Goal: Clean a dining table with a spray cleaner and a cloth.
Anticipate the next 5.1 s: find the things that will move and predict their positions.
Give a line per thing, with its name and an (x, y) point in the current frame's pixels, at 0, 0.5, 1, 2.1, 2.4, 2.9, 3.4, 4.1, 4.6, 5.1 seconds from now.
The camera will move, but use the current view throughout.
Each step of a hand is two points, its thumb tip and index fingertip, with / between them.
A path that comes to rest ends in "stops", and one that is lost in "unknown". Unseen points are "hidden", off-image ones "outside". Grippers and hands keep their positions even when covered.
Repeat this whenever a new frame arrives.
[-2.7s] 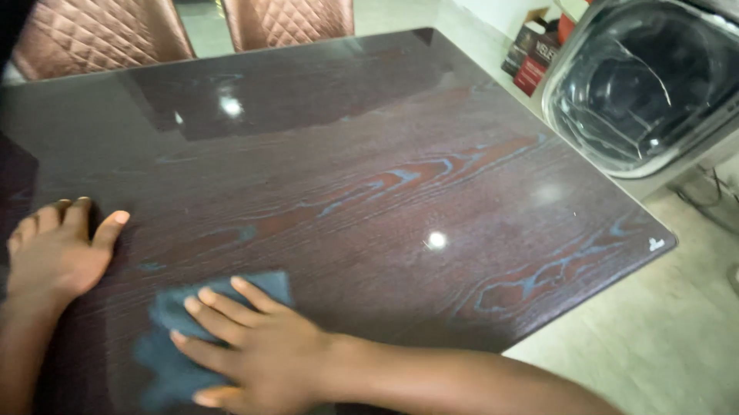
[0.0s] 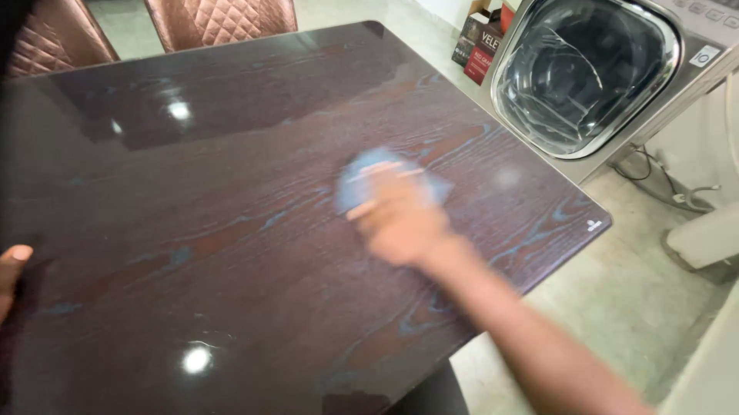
blue cleaning cloth: (390, 188) (536, 237) (457, 97) (361, 124) (410, 93) (231, 178) (323, 102) (379, 91) (330, 116) (412, 113)
right hand: (379, 236)/(373, 225) (528, 261)/(521, 239) (427, 104)/(442, 85) (354, 138)/(351, 119) (390, 98)/(395, 81) (240, 195)/(220, 171) (301, 120)/(315, 108) (361, 93)/(370, 82) (312, 138)/(319, 135) (398, 124)/(407, 106)

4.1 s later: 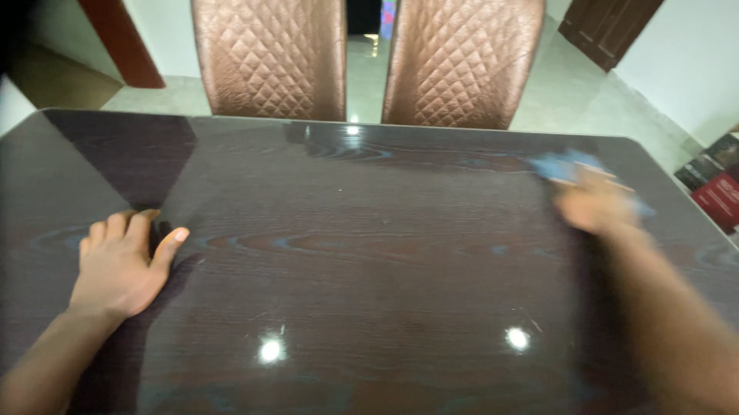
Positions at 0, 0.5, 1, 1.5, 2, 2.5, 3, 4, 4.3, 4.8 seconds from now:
blue cleaning cloth: (587, 184) (515, 206) (641, 239) outside (724, 223) (344, 154) (678, 171) outside outside outside
left hand: (180, 236)/(151, 212) (238, 211)/(198, 187) (374, 255)/(347, 216) (342, 203)/(310, 173) (319, 207)/(294, 154) (321, 201)/(298, 155) (289, 200)/(269, 166) (406, 357)/(384, 287) (440, 405)/(420, 320) (404, 358)/(376, 301)
right hand: (561, 182)/(575, 167) (483, 228)/(490, 222) (611, 247)/(629, 223) outside (688, 217)/(707, 195) (356, 168)/(339, 146) (655, 170)/(674, 156) outside outside outside

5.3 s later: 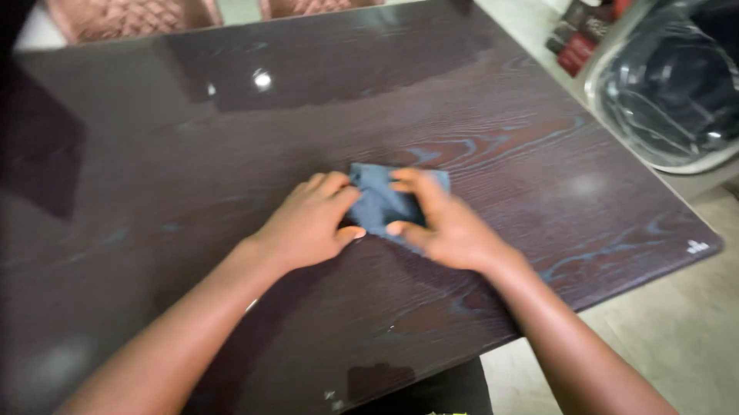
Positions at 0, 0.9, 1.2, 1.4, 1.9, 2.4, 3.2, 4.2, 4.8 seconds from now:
blue cleaning cloth: (395, 202) (315, 211) (314, 214) (226, 168) (271, 193) (203, 161) (228, 171) (141, 179) (131, 189)
left hand: (360, 235)/(357, 195) (292, 169)/(274, 146) (341, 229)/(352, 198) (253, 172)/(255, 146) (297, 191)/(292, 165) (238, 161)/(231, 138) (249, 165)/(244, 142) (172, 164)/(149, 142) (156, 175)/(127, 154)
right hand: (393, 235)/(395, 186) (385, 147)/(385, 142) (365, 123)/(373, 112) (364, 132)/(371, 119) (362, 132)/(368, 120) (357, 134)/(364, 123) stops

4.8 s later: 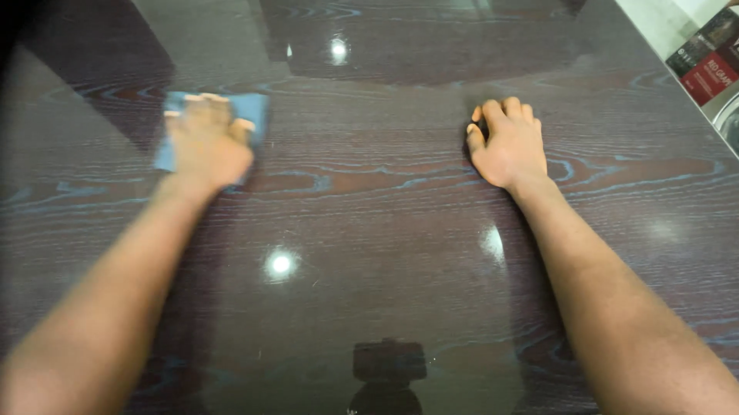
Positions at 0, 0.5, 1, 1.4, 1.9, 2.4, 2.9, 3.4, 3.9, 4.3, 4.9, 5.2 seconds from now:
blue cleaning cloth: (214, 136) (183, 124) (191, 124) (172, 107) (299, 118) (427, 88) (112, 119) (283, 189) (101, 139) (225, 183) (236, 242) (55, 133)
left hand: (240, 127)/(217, 97) (217, 114)/(192, 84) (225, 113)/(199, 82) (214, 98)/(185, 68) (323, 131)/(315, 91) (444, 99)/(434, 66) (164, 105)/(139, 90) (292, 196)/(281, 149) (143, 131)/(120, 111) (254, 194)/(221, 157) (254, 269)/(247, 203) (116, 120)/(79, 107)
right hand: (471, 130)/(479, 118) (476, 126)/(483, 114) (479, 125)/(485, 114) (480, 127)/(488, 114) (488, 125)/(496, 112) (485, 131)/(493, 117) (484, 126)/(490, 112) (487, 122)/(493, 111) (482, 124)/(489, 112) (488, 125)/(496, 112) (489, 127)/(496, 113) (494, 126)/(503, 112)

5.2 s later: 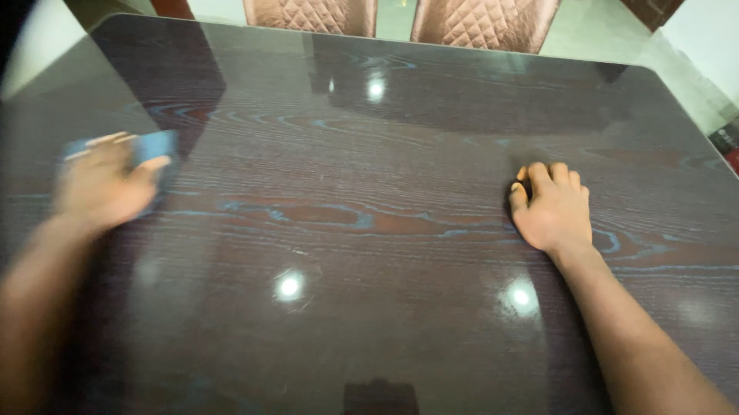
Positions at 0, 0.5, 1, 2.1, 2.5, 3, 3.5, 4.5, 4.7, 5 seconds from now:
blue cleaning cloth: (117, 175) (205, 253) (214, 298) (221, 148) (371, 168) (274, 103) (429, 149) (260, 245) (247, 264) (196, 327)
left hand: (169, 166)/(139, 152) (264, 274)/(250, 222) (228, 318)/(222, 271) (264, 137)/(231, 109) (399, 173)/(376, 136) (319, 100)/(286, 73) (459, 158)/(435, 126) (299, 211)/(257, 192) (168, 216)/(139, 221) outside
right hand: (516, 188)/(524, 175) (523, 190)/(530, 176) (525, 190)/(531, 174) (528, 189)/(535, 178) (525, 192)/(533, 179) (523, 192)/(530, 178) (529, 192)/(535, 180) (406, 187)/(407, 165) (219, 277)/(225, 225) (204, 332)/(171, 302)

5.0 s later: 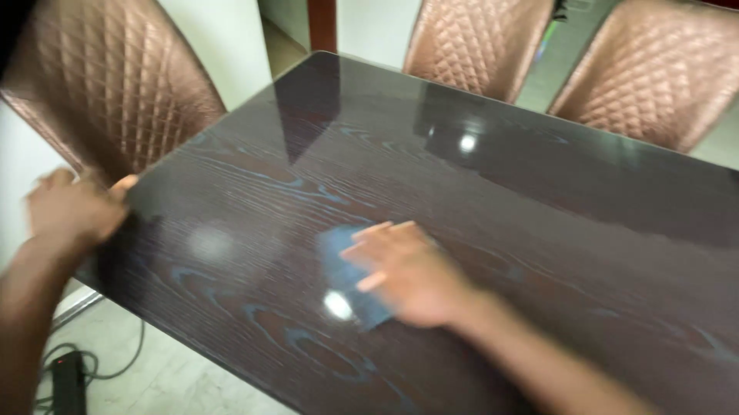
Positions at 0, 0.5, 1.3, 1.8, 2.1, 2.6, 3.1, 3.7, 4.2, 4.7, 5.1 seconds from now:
blue cleaning cloth: (369, 274) (362, 183) (317, 202) (288, 205) (230, 264) (246, 239) (277, 213) (252, 199) (249, 136) (99, 258) (170, 336)
left hand: (138, 184)/(100, 188) (100, 215)/(91, 227) (110, 215)/(97, 235) (111, 215)/(103, 235) (108, 214)/(102, 235) (107, 214)/(102, 235) (114, 214)/(106, 235) (91, 218)/(102, 232) (63, 222)/(89, 231) (31, 234)/(78, 230) (158, 213)/(132, 206)
right hand: (375, 279)/(358, 250) (336, 189)/(352, 166) (285, 211)/(304, 183) (255, 225)/(264, 194) (215, 275)/(217, 233) (233, 251)/(235, 214) (252, 232)/(256, 200) (228, 217)/(232, 184) (225, 150)/(227, 134) (70, 282)/(58, 257) (154, 376)/(130, 334)

